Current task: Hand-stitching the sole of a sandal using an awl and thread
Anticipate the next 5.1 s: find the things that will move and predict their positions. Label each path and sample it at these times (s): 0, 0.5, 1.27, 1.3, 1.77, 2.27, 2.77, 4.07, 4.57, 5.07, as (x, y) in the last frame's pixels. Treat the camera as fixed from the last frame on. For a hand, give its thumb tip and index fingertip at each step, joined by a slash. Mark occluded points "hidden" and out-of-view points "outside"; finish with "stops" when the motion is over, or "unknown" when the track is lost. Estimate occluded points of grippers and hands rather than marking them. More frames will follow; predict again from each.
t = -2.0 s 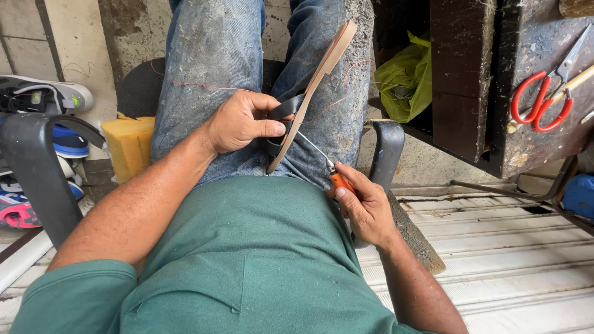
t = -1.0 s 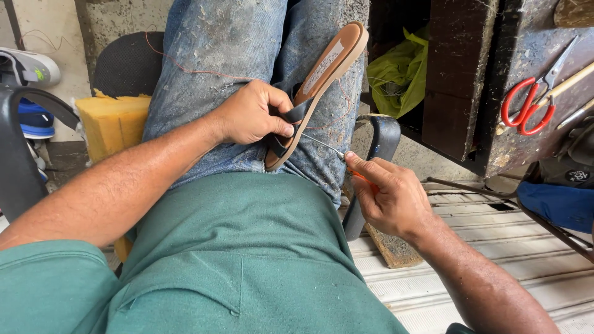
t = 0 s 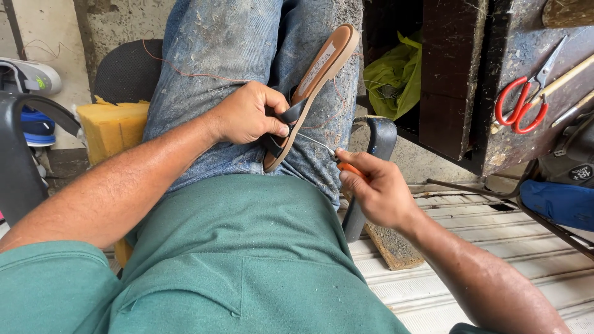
tan sandal with black straps: (308, 98) (306, 98) (301, 99) (300, 100) (300, 102) (288, 101) stops
orange-handled awl: (340, 161) (337, 161) (328, 158) (328, 160) (330, 155) (325, 133) (318, 138) (348, 125) (352, 123) (349, 128)
thin reddish-brown thread: (219, 78) (219, 78) (219, 78) (219, 78) (219, 78) (219, 78) (219, 78) (215, 70) (325, 71) (322, 72)
left hand: (291, 132)/(292, 126) (288, 132)/(289, 126) (284, 128)/(277, 121) (284, 129)/(276, 121) (281, 132)/(276, 88) (280, 137)/(277, 99) (281, 135)/(280, 102) (136, 46)/(139, 51) (288, 111)/(275, 97) (289, 119)/(282, 107)
right hand: (343, 173)/(336, 153) (341, 175)/(333, 155) (330, 170)/(325, 154) (329, 171)/(324, 154) (332, 169)/(329, 143) (327, 145)/(321, 120) (319, 149)/(314, 127) (303, 115)/(303, 110) (302, 109)/(304, 108) (299, 108)/(305, 109)

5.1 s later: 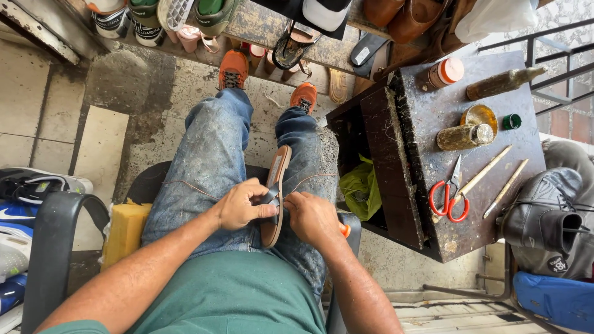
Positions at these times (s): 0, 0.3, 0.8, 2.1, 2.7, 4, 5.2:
orange-handled awl: (323, 220) (320, 220) (312, 218) (309, 235) (315, 233) (359, 216) (312, 226)
thin reddish-brown thread: (302, 181) (300, 180) (292, 177) (288, 183) (290, 182) (290, 183) (280, 201)
left hand: (276, 213)/(271, 205) (272, 210)/(262, 204) (284, 243)/(252, 214) (282, 217)/(271, 179) (282, 221)/(268, 181) (280, 221)/(276, 180) (238, 215)/(233, 196)
right hand: (284, 205)/(289, 206) (284, 201)/(289, 203) (274, 213)/(277, 209) (295, 200)/(306, 189) (297, 198)/(311, 182) (313, 211)/(323, 186) (272, 218)/(295, 183)

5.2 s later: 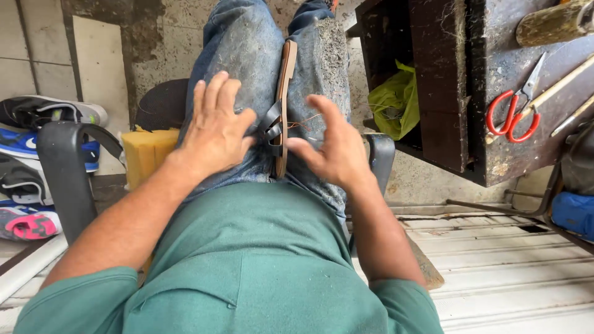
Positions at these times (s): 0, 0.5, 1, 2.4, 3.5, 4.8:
tan sandal with black straps: (281, 111) (283, 108) (284, 108) (309, 112) (310, 118) (306, 118)
orange-handled awl: (338, 153) (329, 149) (326, 136) (332, 177) (349, 186) (346, 180)
thin reddish-brown thread: (299, 122) (233, 128) (225, 123) (236, 106) stops
left hand: (251, 140)/(243, 118) (183, 101)/(173, 122) (119, 88)/(127, 105) (288, 139)/(292, 111) (302, 153)/(309, 124) (300, 152)/(310, 125)
right hand: (290, 144)/(317, 99) (276, 145)/(307, 136) (287, 145)/(300, 125) (336, 192)/(334, 170) (350, 202)/(346, 179) (351, 192)/(342, 170)

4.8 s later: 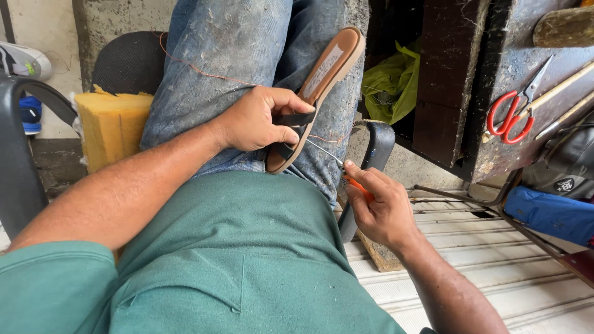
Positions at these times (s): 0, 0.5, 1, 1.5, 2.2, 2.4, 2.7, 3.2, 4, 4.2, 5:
tan sandal with black straps: (311, 100) (311, 99) (311, 98) (311, 97) (310, 98) (310, 96) (309, 96) (309, 96) (285, 103) (292, 101) (300, 104)
orange-handled awl: (348, 173) (346, 173) (342, 166) (342, 165) (339, 166) (337, 164) (337, 164) (335, 160) (348, 124) (356, 121) (363, 128)
thin reddish-brown thread: (227, 79) (227, 79) (227, 79) (227, 79) (227, 79) (227, 79) (227, 79) (227, 79) (227, 79) (208, 65) (250, 90)
left hand: (298, 138)/(312, 107) (296, 137)/(309, 96) (295, 132)/(308, 105) (293, 132)/(308, 104) (292, 130)/(308, 101) (291, 130)/(307, 101) (291, 129)/(307, 100) (290, 129)/(305, 100) (287, 76)/(290, 58) (303, 89)/(280, 48) (207, 74)/(208, 80)
right hand: (351, 186)/(345, 162) (350, 188)/(344, 164) (349, 183)/(339, 159) (344, 181)/(338, 157) (339, 179)/(336, 157) (337, 179)/(335, 157) (336, 178)/(334, 155) (335, 176)/(331, 154) (306, 107)/(313, 105) (310, 109)/(318, 105) (319, 117)/(325, 114)

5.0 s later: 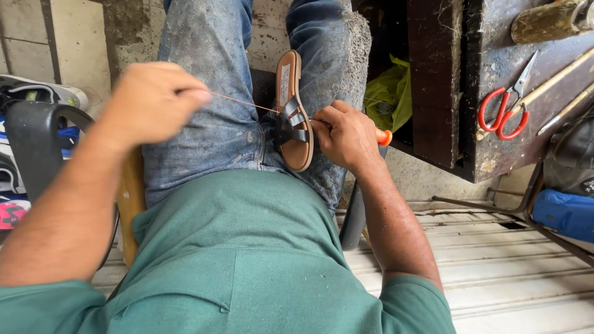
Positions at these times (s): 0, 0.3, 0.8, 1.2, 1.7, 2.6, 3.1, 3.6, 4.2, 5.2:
tan sandal with black straps: (292, 113) (291, 112) (293, 113) (288, 106) (282, 101) (283, 102) (283, 102) (280, 96) (280, 97) (272, 104)
orange-handled awl: (353, 131) (352, 129) (353, 126) (351, 126) (349, 131) (363, 185) (352, 185) (347, 156) (377, 197) (440, 166)
thin reddish-brown thread: (246, 103) (264, 108) (210, 98) (178, 92) (227, 102) (318, 120) (310, 119) (301, 119) (315, 124) (292, 119)
left hand: (207, 91)/(208, 95) (212, 73)/(224, 86) (294, 108)/(286, 109) (273, 118)/(273, 124) (294, 153)/(259, 117) (238, 104)/(231, 79) (275, 117)/(277, 91) (301, 163)/(291, 102) (290, 150)/(288, 106) (29, 50)/(43, 59)
right hand: (311, 124)/(317, 121) (311, 123)/(317, 122) (312, 121)/(318, 122) (309, 117)/(316, 117) (297, 124)/(301, 124) (319, 187)/(317, 151) (337, 157)/(344, 144) (305, 137)/(307, 142) (352, 209)/(350, 204) (434, 127)/(447, 110)

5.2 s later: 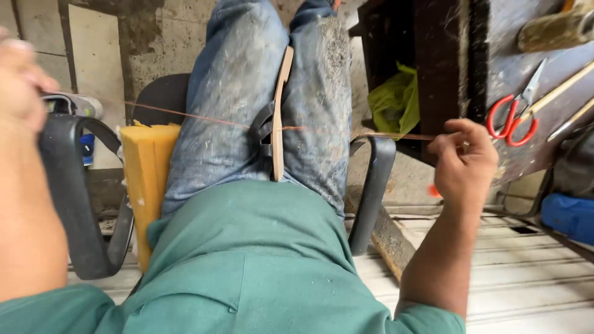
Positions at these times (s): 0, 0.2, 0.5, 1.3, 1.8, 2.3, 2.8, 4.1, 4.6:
tan sandal with black straps: (275, 116) (275, 116) (283, 109) (284, 106) (287, 104) (295, 101) (306, 101) (302, 108) (301, 109)
orange-handled awl: (445, 176) (369, 156) (332, 146) (327, 137) (354, 171) (343, 176) (335, 174) (341, 168) (333, 167)
thin reddish-brown thread: (297, 129) (301, 122) (256, 125) (232, 122) (330, 115) stops
left hand: (47, 64)/(60, 72) (153, 88)/(129, 40) (252, 130)/(239, 127) (132, 109)/(120, 141) (187, 100)/(159, 63) (282, 131)/(281, 96) (281, 137)/(286, 94) (292, 151)/(299, 120) (290, 150)/(299, 119)
right hand: (440, 137)/(452, 120) (324, 135)/(351, 94) (277, 144)/(308, 117) (285, 146)/(310, 131) (349, 144)/(363, 120) (347, 194)/(347, 169) (339, 188)/(336, 165) (353, 184)/(340, 166) (344, 181)/(330, 164)

